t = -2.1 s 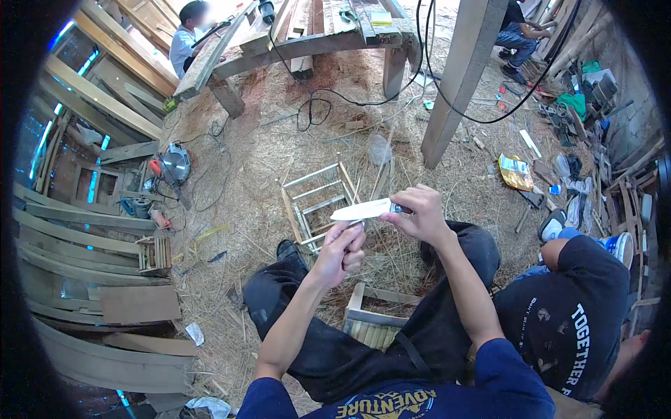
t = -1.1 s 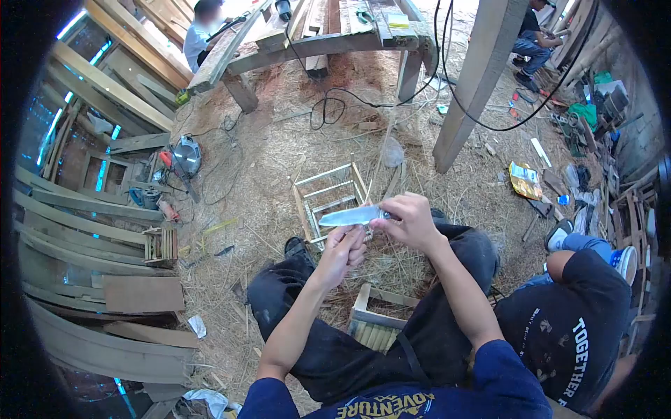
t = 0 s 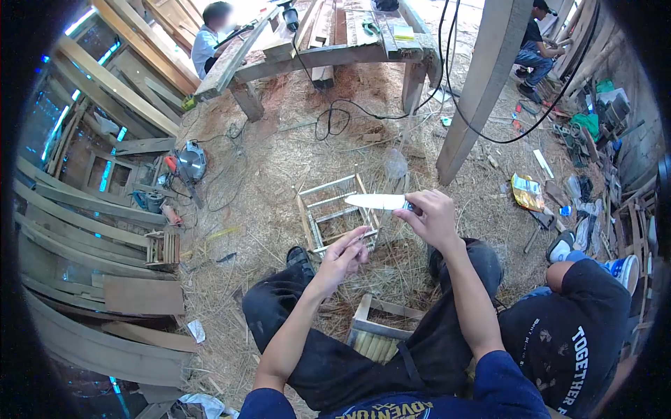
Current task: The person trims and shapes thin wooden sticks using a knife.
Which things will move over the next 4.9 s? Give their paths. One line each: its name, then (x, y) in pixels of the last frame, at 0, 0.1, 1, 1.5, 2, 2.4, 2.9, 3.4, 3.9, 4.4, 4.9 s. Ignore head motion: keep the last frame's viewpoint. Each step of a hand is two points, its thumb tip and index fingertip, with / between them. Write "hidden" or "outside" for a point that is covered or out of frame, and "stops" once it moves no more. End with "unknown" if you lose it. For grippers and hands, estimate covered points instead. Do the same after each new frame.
steel knife with dark handle: (389, 202) (382, 208) (390, 207) (380, 222) (415, 182) (375, 205) (388, 191) (387, 196) (385, 211) (418, 193) (417, 186)
thin bamboo stick: (390, 189) (383, 182) (397, 188) (389, 197) (390, 205) (369, 186) (365, 203) (364, 214) (378, 230) (370, 222) (363, 212)
left hand: (360, 245)/(369, 229) (359, 240)/(367, 231) (375, 240)/(382, 225) (363, 246)/(373, 230) (356, 257)/(366, 246) (352, 226)/(364, 221) (360, 234)/(366, 233) (358, 235)/(363, 237) (361, 237)/(365, 239) (371, 224)/(375, 221) (368, 221)/(366, 204)
right hand: (397, 214)/(407, 202) (391, 220)/(402, 207) (396, 223)/(402, 208) (393, 222)/(400, 211) (417, 195)/(429, 184) (383, 217)/(396, 203) (391, 204)/(402, 193) (392, 205)/(402, 194) (397, 218)/(406, 207) (406, 200)/(405, 200) (406, 200)/(405, 206)

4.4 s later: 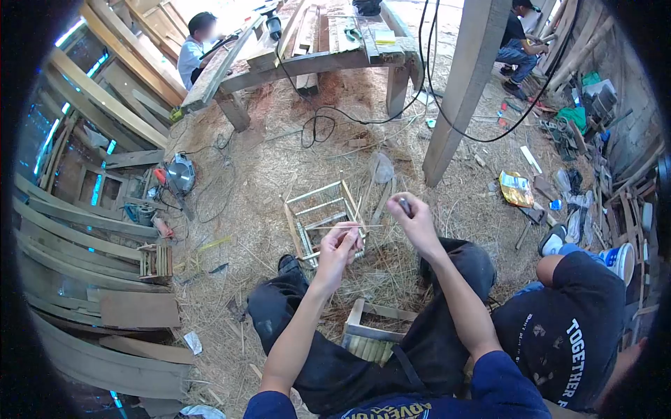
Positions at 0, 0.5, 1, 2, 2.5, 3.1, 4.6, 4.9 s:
steel knife with dark handle: (402, 197) (400, 190) (384, 207) (382, 204) (410, 185) (418, 171) (398, 206) (350, 241)
thin bamboo stick: (354, 227) (347, 218) (349, 219) (359, 192) (398, 179) (401, 192) (377, 210) (375, 201)
left hand: (355, 230)/(360, 226) (352, 227)/(351, 210) (339, 223)/(350, 214) (321, 215)/(338, 215) (369, 242)/(359, 225) (379, 245)/(388, 241) (360, 250)/(365, 235) (355, 241)/(359, 224)
right hand: (389, 204)/(389, 205) (389, 205)/(388, 210) (370, 221)/(375, 214) (378, 223)/(377, 226) (398, 203)/(392, 209) (403, 188)/(395, 193) (398, 213)/(410, 210) (356, 251)/(369, 235)

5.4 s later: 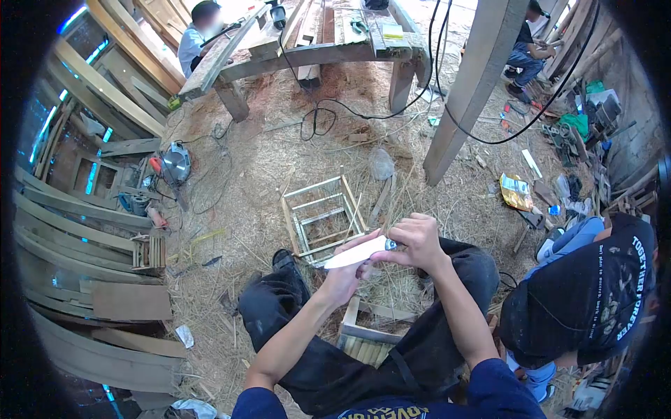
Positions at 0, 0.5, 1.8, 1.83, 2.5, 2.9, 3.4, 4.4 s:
steel knife with dark handle: (367, 249) (389, 218) (375, 214) (374, 214) (367, 227) (358, 238) (358, 245) (377, 220)
thin bamboo stick: (396, 204) (391, 207) (390, 199) (389, 198) (388, 196) (384, 186) (375, 189) (381, 201)
left hand: (368, 248)/(377, 230) (365, 254)/(371, 245) (368, 247)/(372, 230) (368, 246)/(373, 230) (369, 234)/(375, 224) (357, 239)/(363, 223) (354, 248)/(358, 233) (359, 249)/(367, 236)
right hand: (375, 258)/(396, 241) (390, 227)/(411, 224) (384, 223)/(380, 213) (383, 224)/(380, 216) (375, 238)/(376, 215) (368, 246)/(372, 218) (370, 254)/(375, 237) (381, 230)/(392, 224)

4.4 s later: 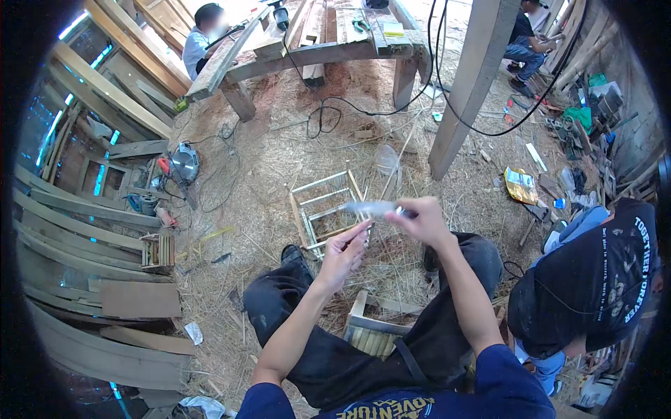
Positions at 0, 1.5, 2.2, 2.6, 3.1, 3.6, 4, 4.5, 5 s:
steel knife with dark handle: (382, 208) (387, 195) (372, 228) (402, 199) (390, 198) (416, 178) (394, 194) (421, 186) (390, 203)
thin bamboo stick: (385, 191) (390, 202) (394, 189) (393, 188) (388, 199) (374, 210) (374, 213) (385, 212) (384, 198)
left hand: (364, 237)/(372, 225) (375, 236)/(381, 223) (371, 232)/(375, 216) (369, 237)/(375, 221) (361, 241)/(368, 226) (347, 250)/(356, 238) (347, 248)/(357, 238) (358, 243)/(368, 239) (371, 223)/(381, 217)
right hand: (385, 218)/(396, 213) (391, 206)/(386, 196) (378, 240)/(378, 218) (401, 208)/(418, 207) (390, 213)/(410, 210) (414, 189)/(434, 194) (395, 204)/(416, 205) (409, 180)/(405, 188) (377, 206)/(374, 205)

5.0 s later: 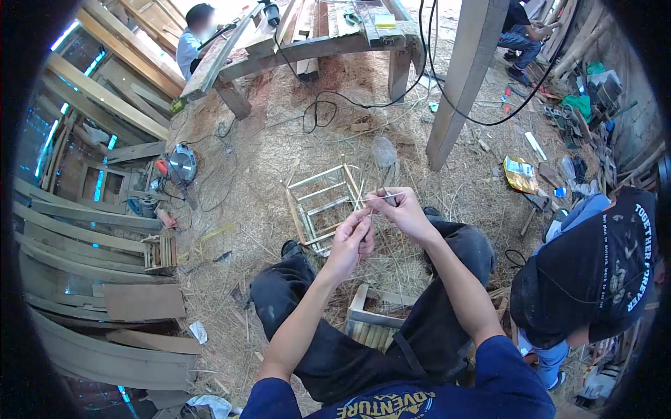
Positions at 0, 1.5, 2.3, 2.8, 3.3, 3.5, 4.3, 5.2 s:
steel knife with dark handle: (384, 197) (375, 200) (385, 189) (372, 202) (411, 154) (368, 212) (375, 197) (405, 176)
thin bamboo stick: (377, 192) (377, 186) (370, 198) (373, 190) (368, 195) (358, 194) (368, 196) (358, 197)
left hand: (365, 218)/(375, 211) (365, 214)/(371, 201) (359, 217)/(364, 207) (359, 218)/(362, 207) (353, 221)/(357, 211) stops
right hand: (371, 200)/(368, 199) (376, 208)/(395, 204) (385, 197)/(405, 193) (372, 211)/(393, 204) (400, 176)/(415, 183) (374, 212)/(391, 208) (372, 206)/(392, 205) (410, 184)/(428, 185)

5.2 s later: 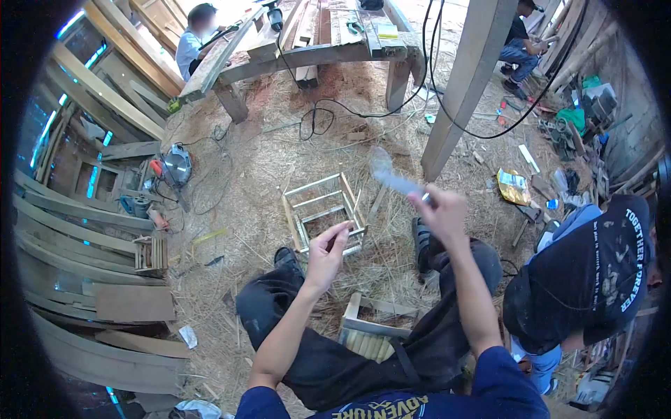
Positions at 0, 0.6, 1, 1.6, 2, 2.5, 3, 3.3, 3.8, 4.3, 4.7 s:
steel knife with dark handle: (406, 186) (391, 196) (381, 210) (410, 169) (376, 207) (365, 221) (379, 212) (365, 223) (405, 191) (362, 218) (363, 219)
thin bamboo stick: (359, 206) (376, 212) (374, 199) (369, 224) (353, 221) (366, 212) (369, 207) (374, 207) (366, 207) (362, 206) (360, 208)
left hand: (349, 230)/(354, 220) (361, 236)/(367, 223) (358, 228)/(366, 219) (357, 247)/(365, 236) (347, 229)/(354, 222) (359, 237)/(368, 225) (358, 228)/(365, 217) (362, 231)/(368, 216) (354, 231)/(360, 217) (360, 228)/(366, 226) (361, 225)/(367, 224)
right hand: (410, 195)/(427, 196) (389, 203)/(403, 200) (381, 222)/(396, 214) (411, 180)/(423, 187) (377, 217)/(392, 215) (371, 227)/(388, 217) (379, 223)/(396, 215) (368, 234)/(384, 221) (405, 197)/(418, 200) (366, 229)/(381, 219) (367, 231)/(384, 220)

